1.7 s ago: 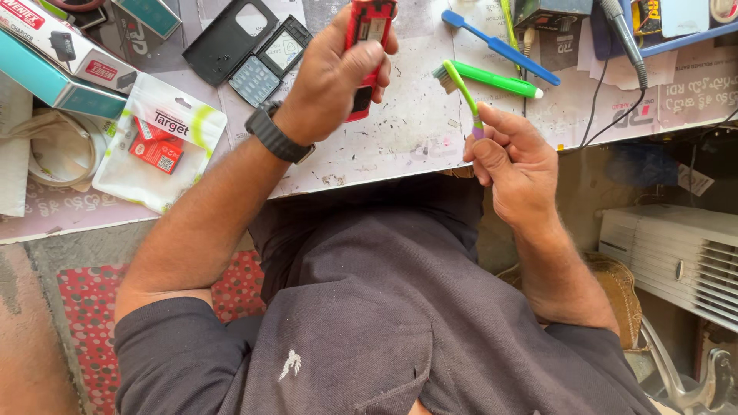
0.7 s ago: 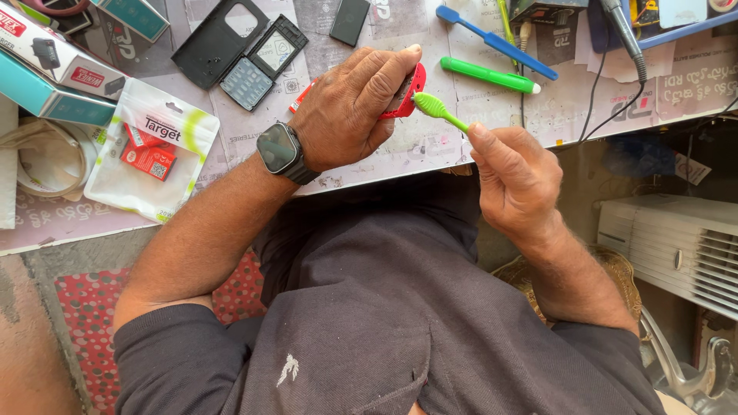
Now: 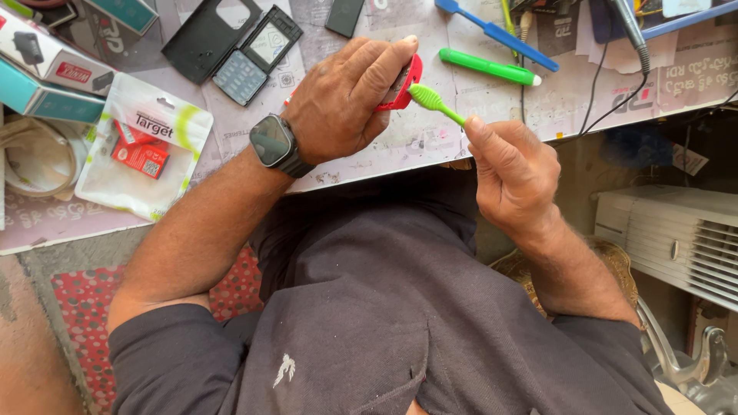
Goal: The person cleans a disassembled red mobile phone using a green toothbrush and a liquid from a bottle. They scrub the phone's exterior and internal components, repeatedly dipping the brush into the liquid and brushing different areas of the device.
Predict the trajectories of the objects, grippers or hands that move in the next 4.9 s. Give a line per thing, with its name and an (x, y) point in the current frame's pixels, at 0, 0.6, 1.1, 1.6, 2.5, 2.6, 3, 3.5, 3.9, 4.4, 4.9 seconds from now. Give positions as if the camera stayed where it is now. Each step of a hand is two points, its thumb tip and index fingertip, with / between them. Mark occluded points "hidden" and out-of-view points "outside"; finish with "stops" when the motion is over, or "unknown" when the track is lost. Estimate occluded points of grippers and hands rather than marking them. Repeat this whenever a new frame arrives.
red mobile phone: (401, 86) (400, 88) (400, 87) (401, 86) (397, 86) (397, 88) (394, 85) (392, 80) (392, 80) (378, 72) (362, 63)
green and purple toothbrush: (461, 120) (481, 116) (466, 116) (465, 115) (460, 114) (456, 122) (460, 114) (455, 110) (456, 110) (317, 72) outside
left hand: (386, 98)/(403, 38) (385, 98)/(403, 38) (388, 98)/(404, 39) (387, 98)/(403, 39) (382, 100)/(398, 39) (380, 96)/(397, 38) (386, 98)/(398, 35) (385, 91)/(401, 31) (388, 90)/(399, 32) (380, 95)/(387, 16) (359, 99)/(351, 11)
right hand: (468, 137)/(471, 117) (479, 135)/(482, 114) (469, 138)/(471, 117) (473, 138)/(472, 119) (467, 135)/(468, 115) (466, 135)/(466, 115) (465, 134)/(467, 115) (464, 134)/(460, 114) (468, 133)/(466, 113) (373, 135)/(339, 72) outside

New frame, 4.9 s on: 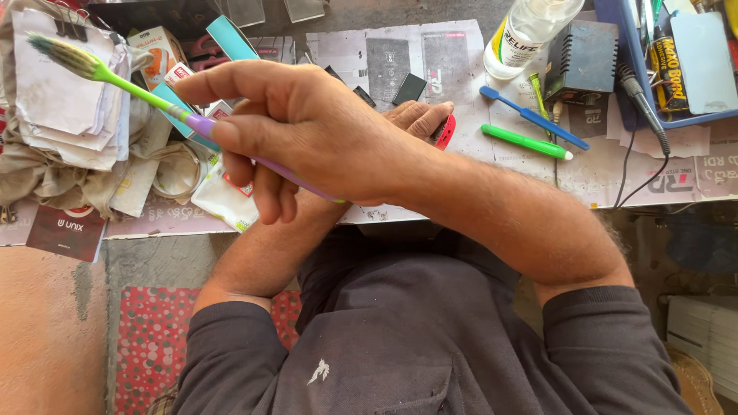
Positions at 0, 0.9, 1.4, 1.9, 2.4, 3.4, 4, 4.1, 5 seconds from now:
red mobile phone: (442, 133) (444, 144) (451, 147) (460, 151) hidden (447, 155) stops
green and purple toothbrush: (198, 122) (326, 36) (29, 13) hidden hidden (501, 173) (496, 173) (495, 174) (505, 173)
left hand: (434, 157)/(441, 100) (427, 156)/(447, 122) (442, 163)/(456, 142) (444, 158)/(472, 118) (447, 161)/(461, 124) (441, 156)/(453, 119) stops
right hand: (214, 126)/(174, 87) (279, 18)/(299, 50) outside outside unknown

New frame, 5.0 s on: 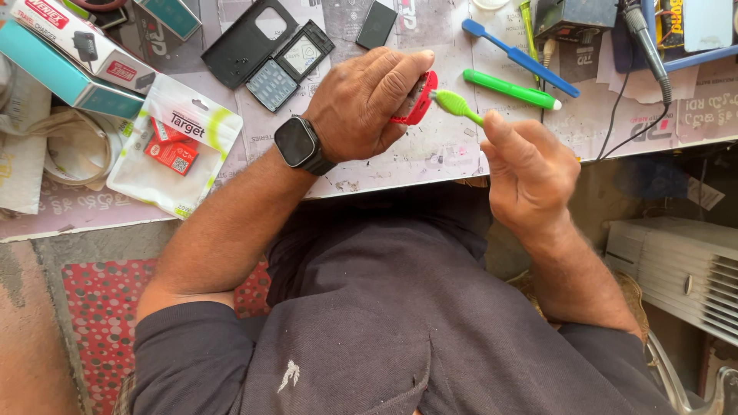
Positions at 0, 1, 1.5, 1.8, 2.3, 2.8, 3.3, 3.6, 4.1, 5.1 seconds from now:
green and purple toothbrush: (480, 120) (460, 131) (475, 118) (457, 118) (450, 117) (449, 116) (462, 111) (463, 132) stops
right hand: (476, 138)/(481, 114) (467, 144)/(469, 121) (474, 140)/(488, 113) (453, 135)/(464, 109) (446, 138)/(458, 112) (446, 137)/(456, 111) (460, 135)/(469, 110) (467, 146)/(474, 125) stops

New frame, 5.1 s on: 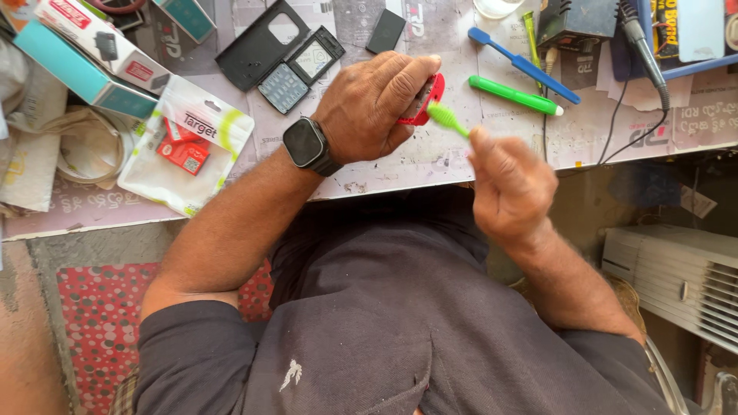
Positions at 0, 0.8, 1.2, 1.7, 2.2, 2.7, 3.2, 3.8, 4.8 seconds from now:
red mobile phone: (422, 101) (416, 107) (413, 108) (411, 108) (413, 111) (410, 113) (411, 108) stops
green and purple toothbrush: (466, 133) (458, 117) (451, 121) (448, 117) (445, 115) (447, 121) (455, 114) stops
right hand: (474, 147)/(476, 125) (452, 138)/(466, 112) (450, 139)/(462, 114) stops

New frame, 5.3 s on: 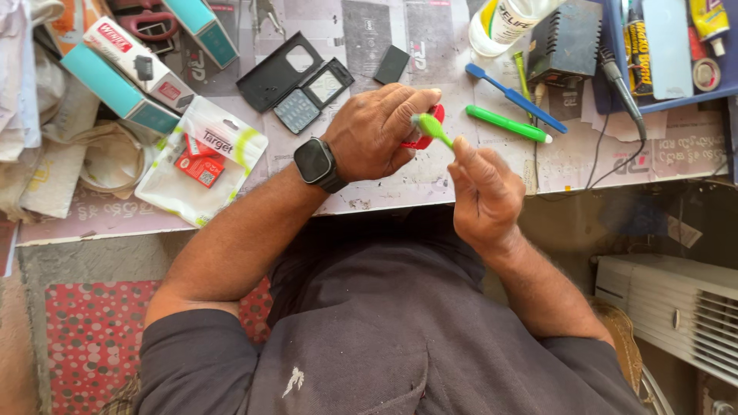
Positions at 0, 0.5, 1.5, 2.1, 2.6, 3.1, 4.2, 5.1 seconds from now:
green and purple toothbrush: (450, 144) (450, 148) (452, 145) (452, 145) (473, 145) (476, 160) (469, 161) (471, 155)
right hand: (450, 163)/(460, 137) (449, 162)/(460, 137) (448, 167)/(461, 141) (448, 167)/(463, 139) (466, 167)/(484, 143) (474, 174)/(485, 156) (472, 176)/(479, 154) (475, 175)/(480, 150)

